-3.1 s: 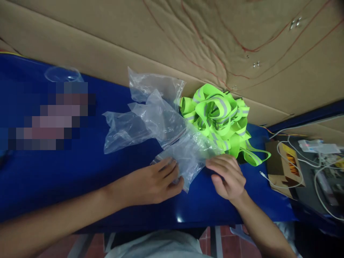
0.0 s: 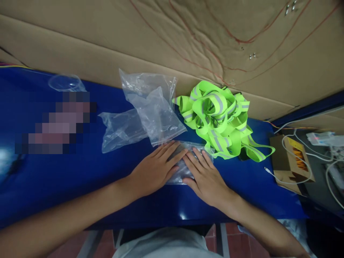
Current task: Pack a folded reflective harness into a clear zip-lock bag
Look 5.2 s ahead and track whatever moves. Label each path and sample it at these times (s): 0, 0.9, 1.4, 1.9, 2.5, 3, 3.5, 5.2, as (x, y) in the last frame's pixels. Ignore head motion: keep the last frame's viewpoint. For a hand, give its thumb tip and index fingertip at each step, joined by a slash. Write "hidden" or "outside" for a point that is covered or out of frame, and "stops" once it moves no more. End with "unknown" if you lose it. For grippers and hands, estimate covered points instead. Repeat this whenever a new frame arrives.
clear zip-lock bag: (184, 163) (183, 163) (181, 162) (182, 167) (184, 170) (183, 170) (183, 170) (191, 171)
left hand: (178, 167)/(187, 151) (182, 178)/(189, 154) (177, 165)/(176, 147) (177, 169)/(180, 163) (181, 193)/(192, 165) (184, 199)/(191, 162) (176, 169)/(186, 156) (160, 161)/(167, 163)
right hand: (183, 180)/(181, 157) (184, 180)/(183, 158) (184, 179)/(183, 155) (184, 182)/(180, 159) (188, 187)/(183, 163) (188, 185)/(181, 160) (190, 183)/(183, 158) (188, 196)/(176, 187)

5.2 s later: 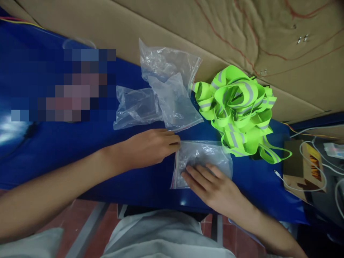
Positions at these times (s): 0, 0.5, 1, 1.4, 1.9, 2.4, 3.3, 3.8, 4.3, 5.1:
clear zip-lock bag: (202, 162) (209, 163) (209, 162) (209, 163) (208, 166) (206, 169) (194, 171) stops
clear zip-lock bag: (176, 104) (176, 104) (176, 104) (176, 104) (176, 104) (176, 104) (211, 110) (197, 107) (211, 106) (210, 112)
left hand: (171, 148)/(177, 150) (167, 155)/(177, 155) (167, 164)/(173, 161) (160, 164)/(178, 161) (162, 167)/(180, 162) (168, 174)/(180, 166) (222, 156)/(213, 138) (200, 143)/(202, 117) (196, 143)/(197, 136) (199, 145)/(198, 143)
right hand: (197, 185)/(185, 175) (184, 188)/(177, 175) (186, 181)/(178, 169) (182, 179)/(178, 170) (181, 198)/(179, 185) (168, 216)/(178, 185) (228, 149)/(220, 133) (224, 141)/(218, 145) (231, 141)/(225, 143) (231, 140)/(227, 144)

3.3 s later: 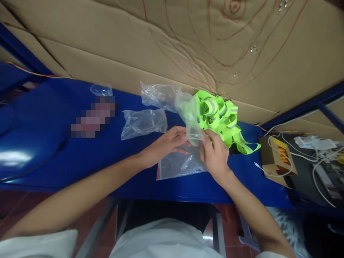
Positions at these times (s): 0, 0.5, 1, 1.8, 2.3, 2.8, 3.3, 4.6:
clear zip-lock bag: (189, 117) (181, 117) (191, 115) (191, 120) (193, 120) (193, 122) (195, 123) (197, 128)
left hand: (190, 136)/(192, 134) (182, 136)/(184, 122) (181, 139)/(183, 136) (184, 141)/(185, 142) (183, 142)/(178, 148) (186, 147)/(183, 152) (186, 148)/(184, 153) (186, 152)/(185, 155)
right hand: (204, 140)/(196, 130) (201, 136)/(200, 141) (206, 136)/(204, 139) (206, 135)/(206, 140) (202, 139)/(202, 143) (197, 143)/(198, 147) (197, 144)/(199, 147) (190, 151)/(192, 156)

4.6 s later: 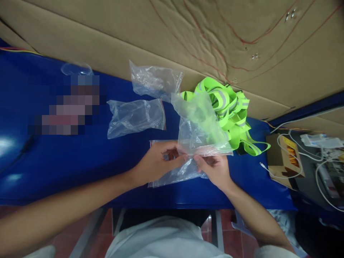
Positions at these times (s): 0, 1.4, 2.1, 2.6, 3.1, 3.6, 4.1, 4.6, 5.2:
clear zip-lock bag: (201, 125) (199, 122) (218, 152) (179, 189) (168, 168) (188, 182) (188, 165) (181, 163) (178, 163)
left hand: (189, 158)/(187, 159) (186, 154)/(183, 159) (178, 149)/(176, 149) (152, 129)/(153, 135) (141, 146)/(139, 142) (151, 151)/(146, 149) (181, 170)/(186, 157) (180, 168)/(183, 151) (181, 166)/(183, 150)
right hand: (193, 157)/(195, 162) (212, 148)/(207, 149) (210, 192)/(193, 189) (208, 194)/(218, 196) (238, 181)/(236, 176) (212, 182)/(212, 180) (205, 185)/(204, 176) (176, 168)/(179, 142) (182, 159)/(181, 141)

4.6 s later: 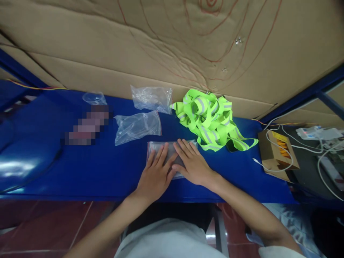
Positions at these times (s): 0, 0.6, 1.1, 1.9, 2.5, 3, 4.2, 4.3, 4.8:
clear zip-lock bag: (172, 159) (170, 161) (172, 161) (166, 143) stops
clear zip-lock bag: (138, 127) (138, 127) (138, 127) (142, 120) (178, 145) (181, 158) (178, 167) (178, 168) (177, 174)
left hand: (174, 166)/(177, 151) (175, 165)/(177, 151) (176, 165)/(178, 150) (163, 134)/(162, 121) (162, 127)/(175, 126) unknown
right hand: (171, 165)/(173, 144) (176, 158)/(175, 143) (177, 158)/(176, 143) (188, 145)/(183, 138) (195, 141)/(200, 127) (198, 135)/(199, 139) (188, 146)/(191, 147) (188, 147)/(190, 148) (188, 151)/(190, 152)

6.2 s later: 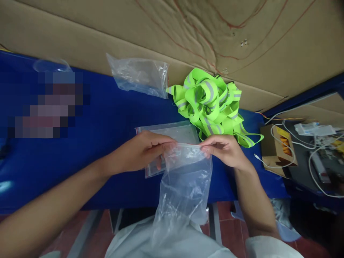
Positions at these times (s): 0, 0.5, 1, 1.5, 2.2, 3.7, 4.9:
clear zip-lock bag: (185, 189) (175, 181) (170, 158) (169, 159) (168, 148) (167, 153) (167, 153)
clear zip-lock bag: (140, 76) (140, 76) (140, 76) (140, 76) (140, 76) (192, 114) (196, 168)
left hand: (175, 146)/(175, 156) (135, 145)/(143, 142) (123, 171)/(121, 164) (162, 163)/(158, 155) (176, 154)/(171, 132) (173, 140)/(169, 123) (180, 147)/(180, 146)
right hand: (202, 148)/(199, 146) (202, 171)/(196, 171) (203, 151)/(202, 137) (199, 147)/(189, 128) (174, 150)/(176, 130) (217, 131)/(207, 129) (208, 138)/(208, 143)

